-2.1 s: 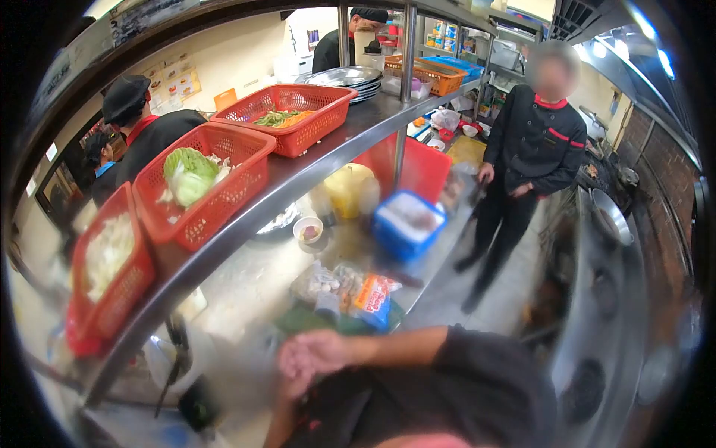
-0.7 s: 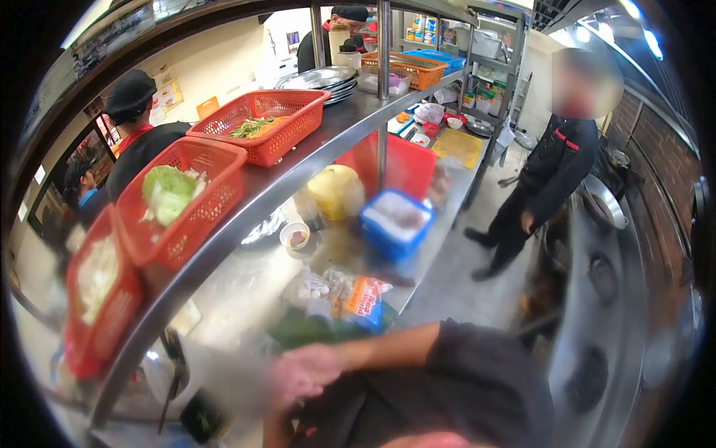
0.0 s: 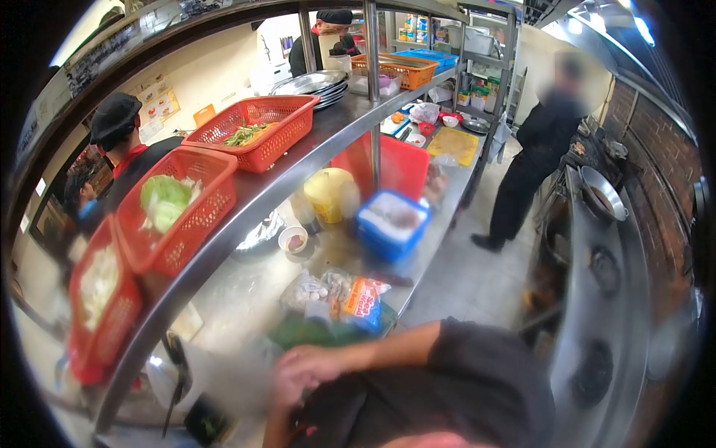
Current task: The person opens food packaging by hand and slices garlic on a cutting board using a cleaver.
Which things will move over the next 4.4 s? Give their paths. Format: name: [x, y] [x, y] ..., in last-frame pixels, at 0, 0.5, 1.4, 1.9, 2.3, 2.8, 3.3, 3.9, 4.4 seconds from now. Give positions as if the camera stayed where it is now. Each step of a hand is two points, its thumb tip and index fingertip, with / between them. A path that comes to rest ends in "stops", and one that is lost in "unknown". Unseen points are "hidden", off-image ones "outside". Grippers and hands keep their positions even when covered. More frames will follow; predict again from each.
left hand: [302, 373]/[299, 357] [305, 377]/[304, 359] [308, 377]/[308, 348] [310, 367]/[308, 339] [313, 375]/[308, 345] [329, 368]/[319, 336] [320, 371]/[314, 355] [401, 379]/[395, 366] [410, 393]/[405, 387]
right hand: [282, 367]/[275, 384] [286, 362]/[274, 381] [286, 352]/[299, 382] [285, 355]/[286, 376] [293, 349]/[307, 381] [293, 348]/[306, 374] [310, 359]/[326, 375] [441, 364]/[444, 364] [453, 364]/[457, 366]

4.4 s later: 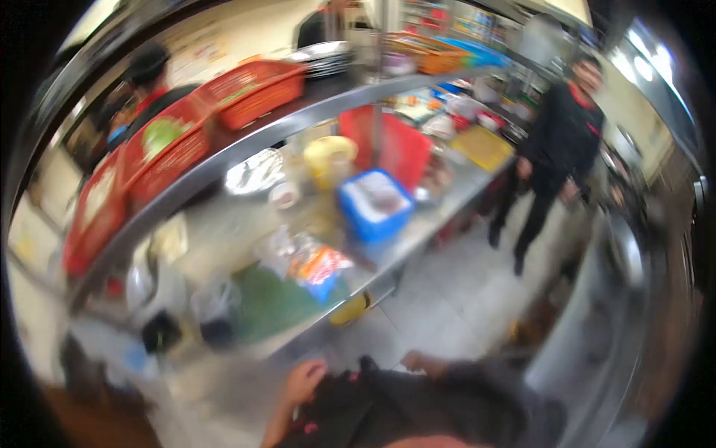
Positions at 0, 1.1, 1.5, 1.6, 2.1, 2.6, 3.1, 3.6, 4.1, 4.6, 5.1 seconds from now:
cleaver with dark handle: [349, 253] [349, 253] [332, 246] [331, 241] [327, 239] [330, 234] [343, 249] stops
clear printed bag of garlic: [280, 249] [280, 249] [280, 249] [280, 249] [280, 249] [280, 249] [275, 248] [271, 251] [272, 251] [272, 253] [260, 261]
left hand: [323, 372]/[324, 364] [248, 339]/[236, 328] [251, 336]/[239, 325] [250, 337]/[237, 325] [249, 339]/[235, 327] [255, 329]/[237, 317] [264, 271]/[241, 264] [253, 270]/[258, 272] [245, 275]/[252, 274] [256, 283]/[263, 284] [254, 298]/[259, 302]
right hand: [401, 364]/[405, 368] [352, 270]/[352, 274] [345, 250]/[348, 245] [345, 251]/[347, 246] [347, 251]/[350, 252] [346, 251]/[349, 250] [298, 256]/[302, 238] [270, 273]/[255, 238] [265, 270]/[253, 250] [265, 274]/[257, 260] [263, 285]/[249, 274]

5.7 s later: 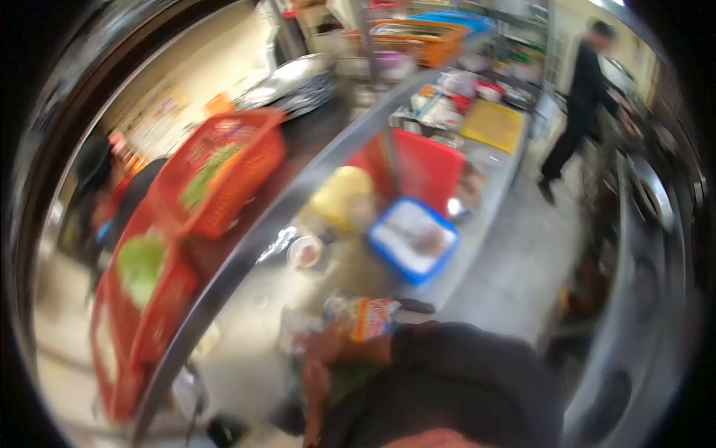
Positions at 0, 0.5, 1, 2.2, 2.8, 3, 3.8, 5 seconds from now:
left hand: [320, 364]/[324, 364] [312, 370]/[317, 376] [309, 407]/[307, 406] [358, 419]/[356, 418] outside outside outside outside
right hand: [313, 361]/[298, 352] [313, 367]/[305, 361] [314, 367]/[307, 359] [427, 363]/[426, 366] [441, 397]/[441, 395] [474, 397]/[456, 389] [448, 414]/[449, 411] outside

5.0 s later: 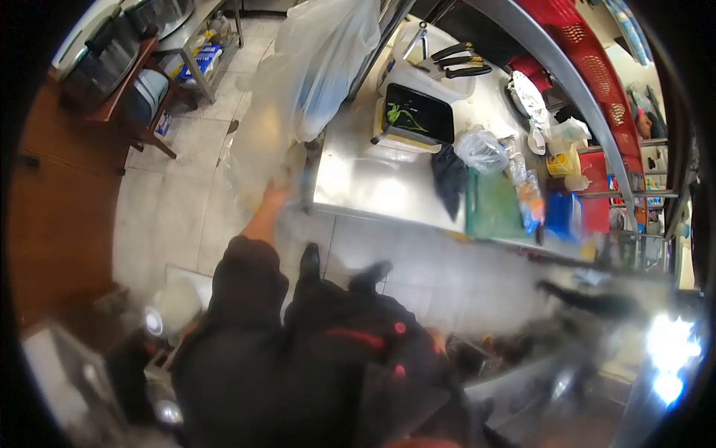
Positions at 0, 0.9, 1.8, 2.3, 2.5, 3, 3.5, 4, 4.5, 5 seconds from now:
cleaver with dark handle: [537, 221] [537, 221] [541, 204] [561, 213] [566, 217] [544, 212] [531, 210] [532, 216] [527, 220] [526, 219]
clear printed bag of garlic: [514, 160] [514, 160] [520, 159] [534, 174] [524, 172] [520, 165] [519, 164] stops
left hand: [288, 185]/[279, 181] [368, 273]/[362, 270] [521, 178]/[520, 169] [526, 197]/[529, 191] [510, 203]/[515, 195] [513, 173]/[508, 167] [510, 171]/[507, 164] [507, 172]/[502, 170] [508, 176]/[504, 173] [504, 185]/[503, 178]
right hand: [420, 333]/[419, 334] [506, 271]/[505, 270] [541, 230]/[543, 222] [558, 237]/[563, 228] [561, 243]/[564, 234] [547, 244]/[546, 235] [536, 244]/[534, 238] [534, 248]/[533, 244] [530, 252]/[528, 244] [527, 250]/[525, 244]

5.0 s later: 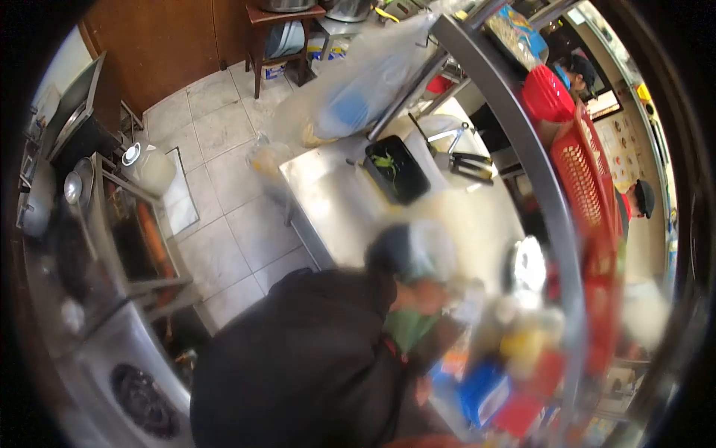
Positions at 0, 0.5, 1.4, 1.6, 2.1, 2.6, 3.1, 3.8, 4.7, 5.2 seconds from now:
handful of white garlic cloves: hidden [439, 297] [430, 324] [433, 325] [432, 326] [431, 328] [430, 329] [425, 322] [431, 326] [432, 325]
left hand: [439, 305]/[443, 299] [427, 312]/[429, 305] [418, 322]/[419, 318] [422, 322]/[424, 319] [424, 325]/[428, 323] [420, 329]/[426, 328] [417, 325]/[419, 323] [414, 319]/[418, 315] [413, 322]/[424, 317] [410, 316]/[416, 314]
right hand: [411, 374]/[414, 367] [412, 374]/[409, 375] [425, 372]/[428, 373] [426, 373]/[428, 373] [419, 374]/[422, 370] [419, 372]/[419, 368] [416, 376]/[418, 375] [418, 370]/[418, 370] [424, 373]/[424, 375] [413, 369]/[413, 371]

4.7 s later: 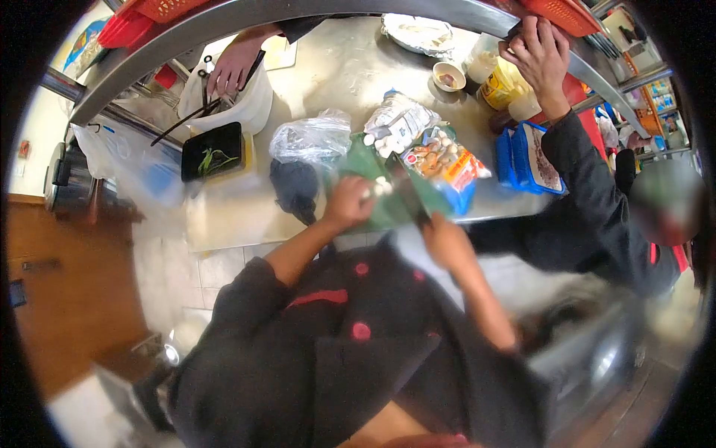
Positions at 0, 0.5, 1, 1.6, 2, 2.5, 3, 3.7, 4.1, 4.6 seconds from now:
cleaver with dark handle: [408, 193] [389, 204] [373, 194] [390, 207] [384, 188] [415, 200] [423, 197] [426, 197] [427, 192] [430, 181]
left hand: [372, 199]/[372, 185] [363, 199]/[362, 193] [364, 200]/[364, 194] [368, 198]/[368, 194] [374, 199]/[370, 191] [376, 194]/[377, 184] [381, 197]/[381, 182] [373, 187]/[372, 181] [352, 193]/[351, 183] [304, 194]/[293, 173]
right hand: [429, 227]/[434, 226] [413, 237]/[419, 234] [398, 228]/[402, 225] [418, 241]/[421, 239] [409, 219]/[413, 218] [435, 235]/[440, 235] [438, 234]/[443, 236] [445, 244]/[446, 229] [444, 239]/[446, 220] [441, 221]/[437, 217]

